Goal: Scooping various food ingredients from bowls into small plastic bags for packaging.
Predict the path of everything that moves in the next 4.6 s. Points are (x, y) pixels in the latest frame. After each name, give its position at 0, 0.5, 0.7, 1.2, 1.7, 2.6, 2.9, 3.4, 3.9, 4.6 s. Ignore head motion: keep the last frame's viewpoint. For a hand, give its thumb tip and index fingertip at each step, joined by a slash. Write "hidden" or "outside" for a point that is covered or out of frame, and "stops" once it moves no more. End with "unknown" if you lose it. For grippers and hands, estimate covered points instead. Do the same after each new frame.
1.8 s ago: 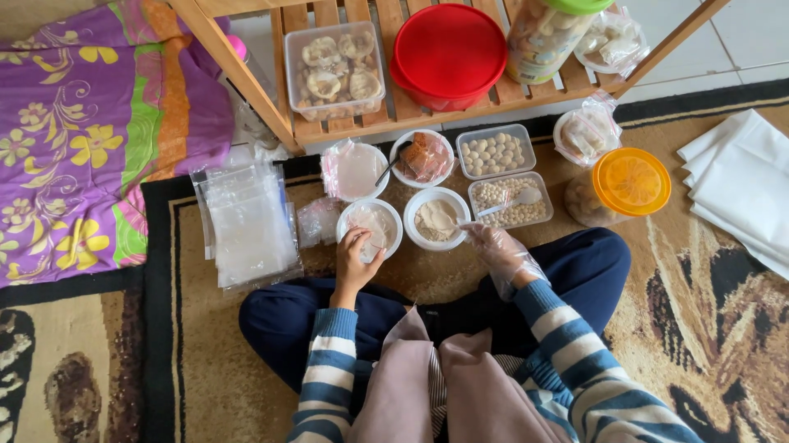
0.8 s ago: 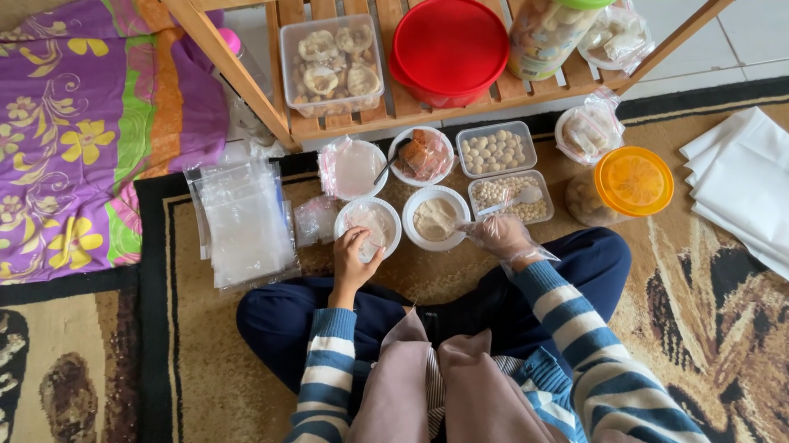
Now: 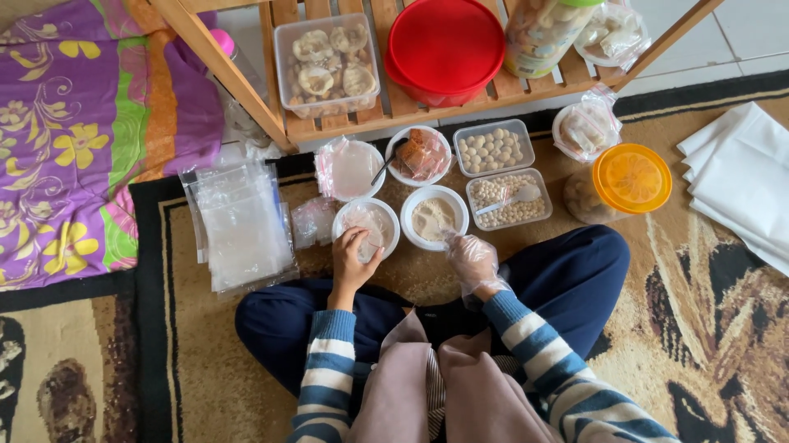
clear plastic spoon: (445, 235) (444, 233) (451, 228) (457, 227) (458, 217) (442, 213) (443, 214) (449, 214) (448, 215) (442, 221)
right hand: (446, 242)/(453, 251) (448, 250)/(459, 258) (460, 241)/(464, 243) (468, 239)/(464, 228) (472, 228)/(468, 220) (449, 219)/(454, 228) (446, 223)/(454, 232) (459, 219)/(464, 230) (451, 219)/(453, 223) (447, 227)/(443, 232)

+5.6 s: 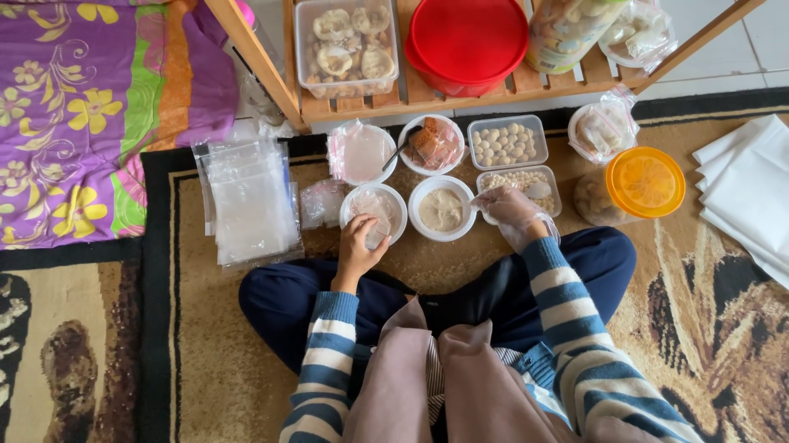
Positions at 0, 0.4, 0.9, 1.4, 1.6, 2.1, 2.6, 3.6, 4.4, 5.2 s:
clear plastic spoon: (464, 204) (457, 209) (463, 197) (468, 204) (466, 204) (466, 217) (462, 224) (475, 213) (473, 206) (474, 192)
right hand: (469, 206)/(468, 204) (465, 207)/(460, 206) (476, 197)/(474, 197) (480, 204)/(476, 204) (479, 206)/(482, 211) (489, 237)/(490, 234) (471, 243)/(473, 243) (489, 237)/(484, 229) (481, 207)/(492, 204) (493, 185)/(495, 192)

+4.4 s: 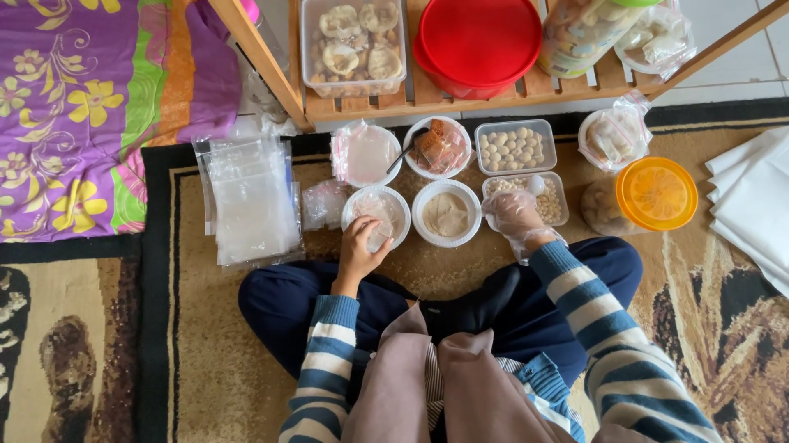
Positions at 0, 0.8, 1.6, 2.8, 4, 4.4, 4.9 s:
clear plastic spoon: (476, 209) (478, 195) (477, 188) (454, 228) (452, 223) stops
right hand: (484, 210)/(495, 207) (497, 188)/(499, 195) (498, 191)/(498, 194) (454, 247)/(451, 242) (467, 234)/(466, 235) (450, 236)/(449, 239) (459, 222)/(461, 225)

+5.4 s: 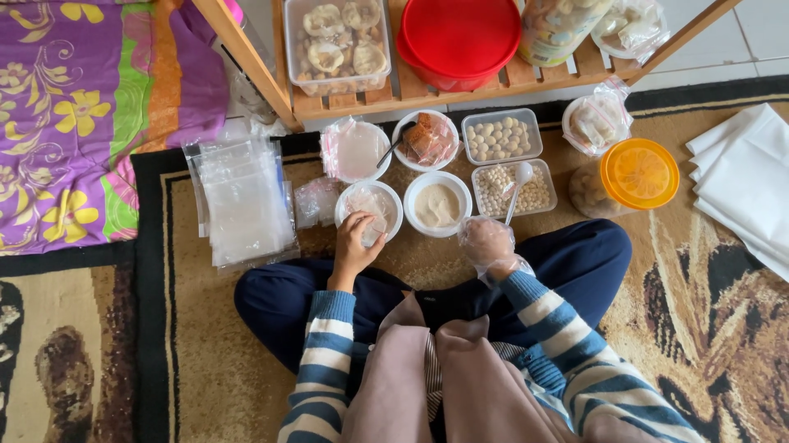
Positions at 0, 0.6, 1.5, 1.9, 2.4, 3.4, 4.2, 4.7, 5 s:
clear plastic spoon: (454, 220) (461, 216) (456, 201) (451, 211) (457, 211) (449, 214) (455, 216) (465, 201) (457, 210)
right hand: (464, 233)/(468, 239) (477, 214)/(487, 222) (470, 207)/(464, 214) (462, 216)/(457, 222) (475, 223)/(480, 223) (447, 216)/(456, 226) (468, 218)/(470, 227) (481, 202)/(490, 211) (465, 223)/(470, 231)

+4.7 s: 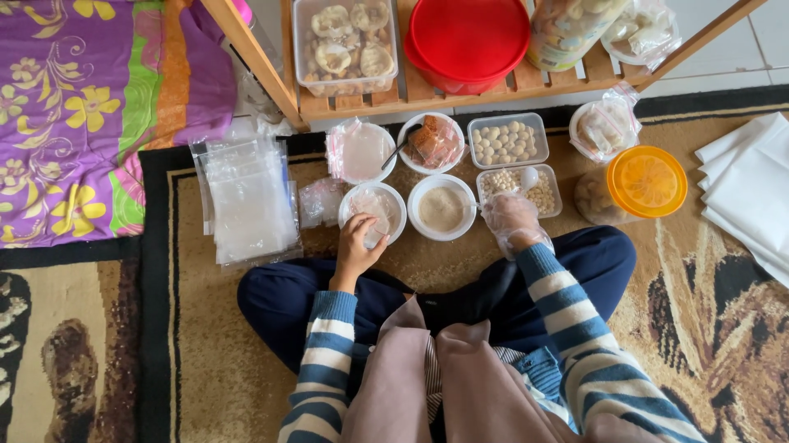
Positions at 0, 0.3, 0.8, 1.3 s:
clear plastic spoon: (467, 204) (459, 214) (454, 223) (442, 226)
right hand: (483, 207)/(492, 215) (467, 226)/(472, 235) (461, 247)/(467, 251) (447, 243)/(448, 243)

